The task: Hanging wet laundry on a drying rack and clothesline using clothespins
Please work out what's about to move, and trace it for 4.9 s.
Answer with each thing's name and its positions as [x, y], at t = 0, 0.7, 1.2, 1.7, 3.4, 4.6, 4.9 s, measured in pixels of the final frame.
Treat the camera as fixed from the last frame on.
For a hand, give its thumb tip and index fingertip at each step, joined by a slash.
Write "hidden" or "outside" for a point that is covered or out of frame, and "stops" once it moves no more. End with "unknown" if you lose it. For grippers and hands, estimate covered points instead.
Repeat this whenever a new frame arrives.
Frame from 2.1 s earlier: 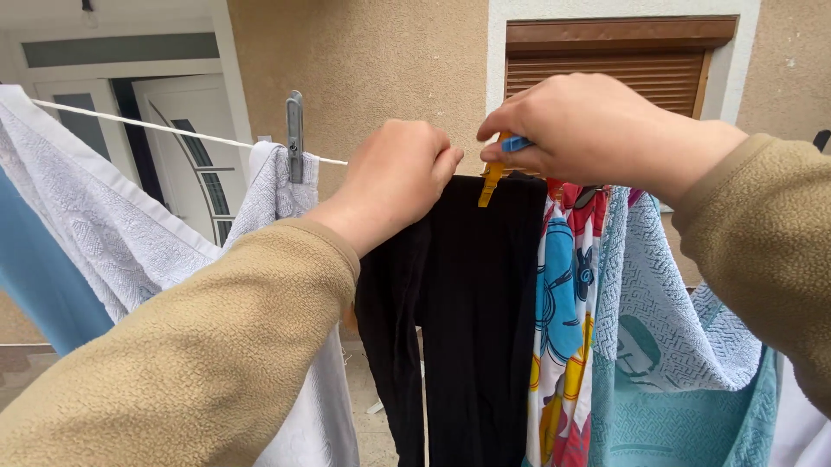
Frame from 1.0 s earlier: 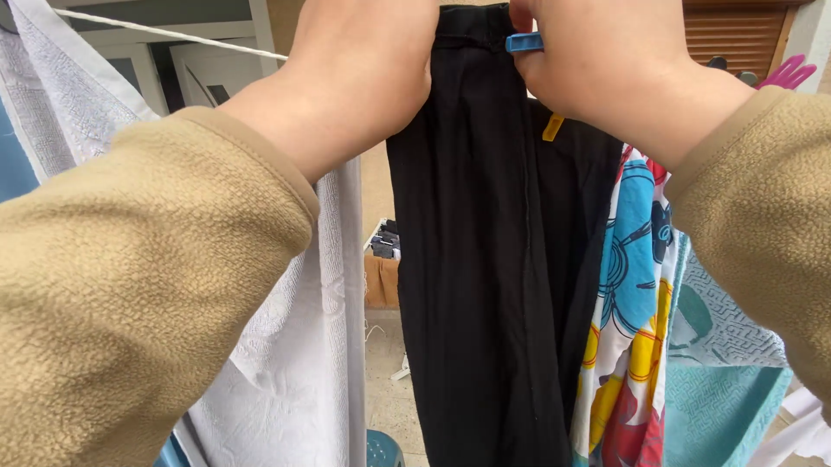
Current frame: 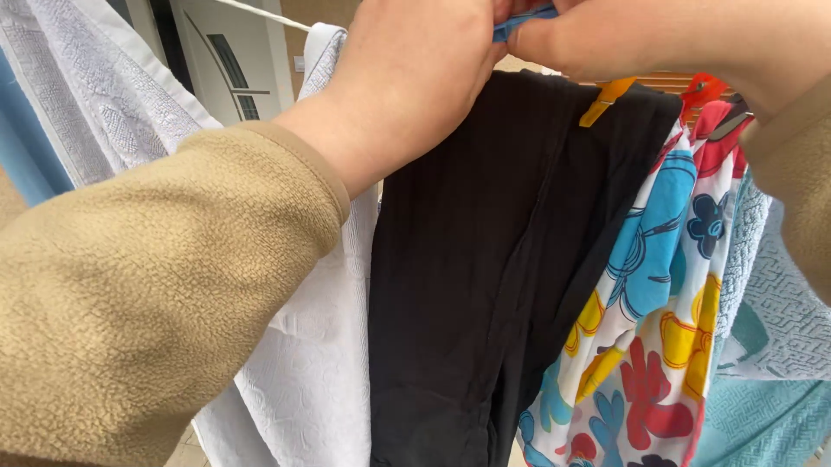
black leggings: [487, 253] [576, 288] [585, 359] outside hidden hidden hidden
blue clothespin: [522, 22] [616, 51] [637, 51] hidden hidden hidden hidden
left hand: [508, 44]/[488, 12] [528, 70]/[547, 73] [553, 87]/[577, 76] outside/[574, 450] [184, 414]/[204, 405] [252, 200]/[260, 201] [240, 172]/[247, 171]
right hand: [513, 36]/[503, 27] [645, 26]/[635, 47] [613, 80]/[673, 81] [670, 323]/[665, 258] [395, 257]/[392, 257] [395, 181]/[396, 188] [347, 160]/[343, 166]

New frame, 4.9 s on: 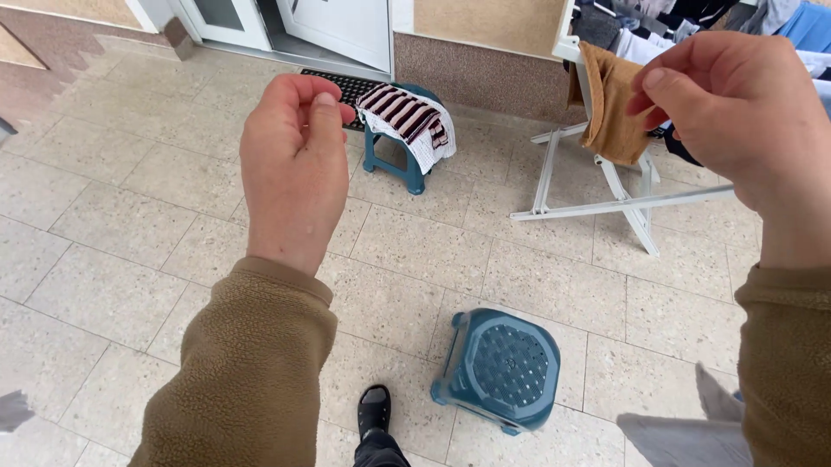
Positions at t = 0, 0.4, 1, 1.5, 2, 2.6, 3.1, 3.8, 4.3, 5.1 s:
maroon striped top: [403, 113] [403, 113] [403, 113] [403, 113] [403, 113] [403, 113] [403, 113] [402, 98] [404, 65] [432, 19]
left hand: [325, 100]/[346, 99] outside outside outside outside [408, 59]/[409, 63] [405, 111]/[405, 111] [405, 118]/[407, 110] [411, 66]/[414, 66] outside
right hand: [656, 76]/[636, 96] outside outside outside outside [455, 78]/[450, 78] [427, 135]/[435, 145] [414, 100]/[412, 100] [418, 68]/[415, 66] [476, 25]/[474, 26]

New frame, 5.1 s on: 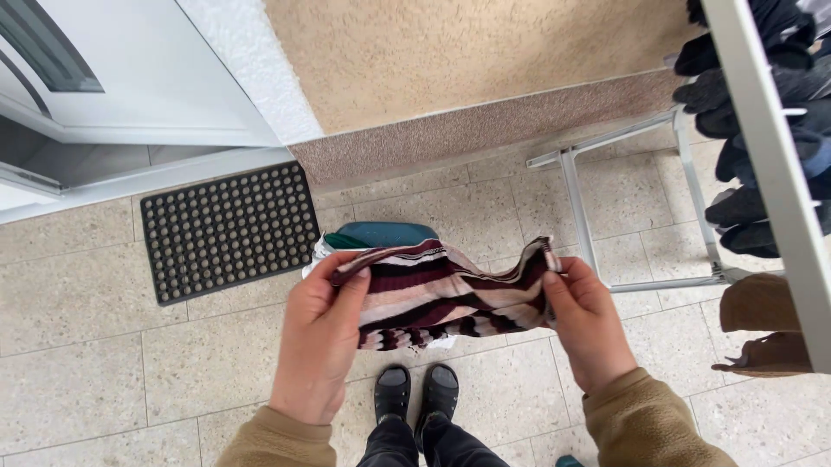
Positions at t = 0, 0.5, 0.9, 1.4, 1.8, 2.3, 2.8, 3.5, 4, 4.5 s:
maroon striped top: [441, 296] [623, 247] [807, 316] hidden hidden outside outside outside outside outside
left hand: [367, 269]/[376, 259] [313, 49]/[339, 54] unknown
right hand: [547, 275]/[540, 273] outside unknown

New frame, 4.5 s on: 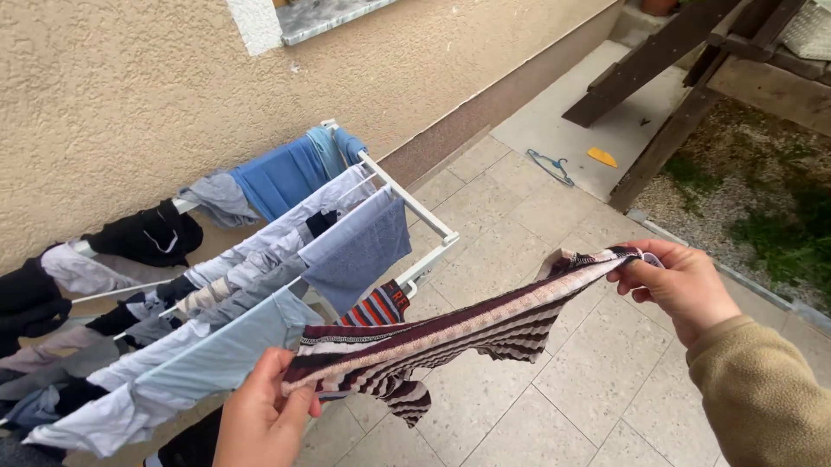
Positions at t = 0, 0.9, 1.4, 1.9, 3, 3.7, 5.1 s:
maroon striped top: [448, 337] [388, 249] [408, 278] [403, 289] [414, 281] [418, 285] [381, 361]
left hand: [307, 388]/[315, 378] [288, 280]/[282, 281] [334, 322]/[330, 321] [358, 357]/[344, 369] [336, 343]/[335, 343] [365, 337]/[366, 335] outside
right hand: [623, 271]/[613, 255] [439, 186]/[436, 181] [429, 213]/[422, 205] [447, 234]/[451, 238] [467, 223]/[467, 226] [435, 223]/[428, 224] [125, 348]/[115, 363]

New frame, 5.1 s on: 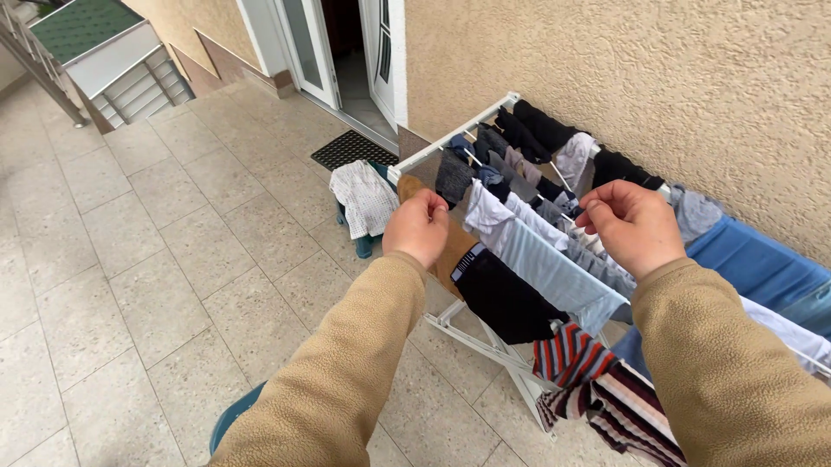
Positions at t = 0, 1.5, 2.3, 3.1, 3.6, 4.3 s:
left hand: [443, 213]/[449, 214] [254, 131]/[260, 131] [243, 84]/[249, 87] [328, 91]/[329, 94] [353, 134]/[352, 137] [368, 163]/[369, 168]
right hand: [590, 206]/[577, 205] [358, 106]/[354, 107] [340, 104]/[336, 106] [387, 133]/[384, 135] [380, 186]/[379, 188] [385, 206]/[389, 209]

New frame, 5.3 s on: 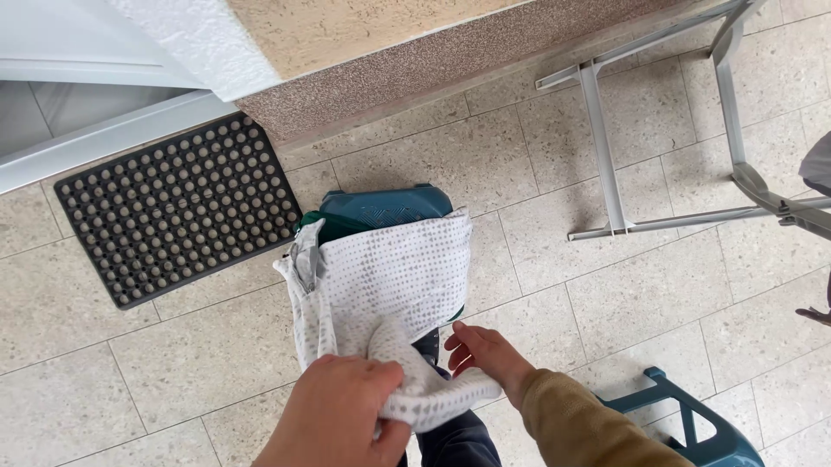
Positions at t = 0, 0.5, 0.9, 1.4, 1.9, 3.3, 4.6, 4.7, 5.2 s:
white garment with grey dots: [383, 311] [401, 361] [470, 315] outside hidden hidden hidden hidden hidden
right hand: [455, 322]/[447, 353] [463, 270]/[447, 274] [555, 247]/[531, 206] unknown

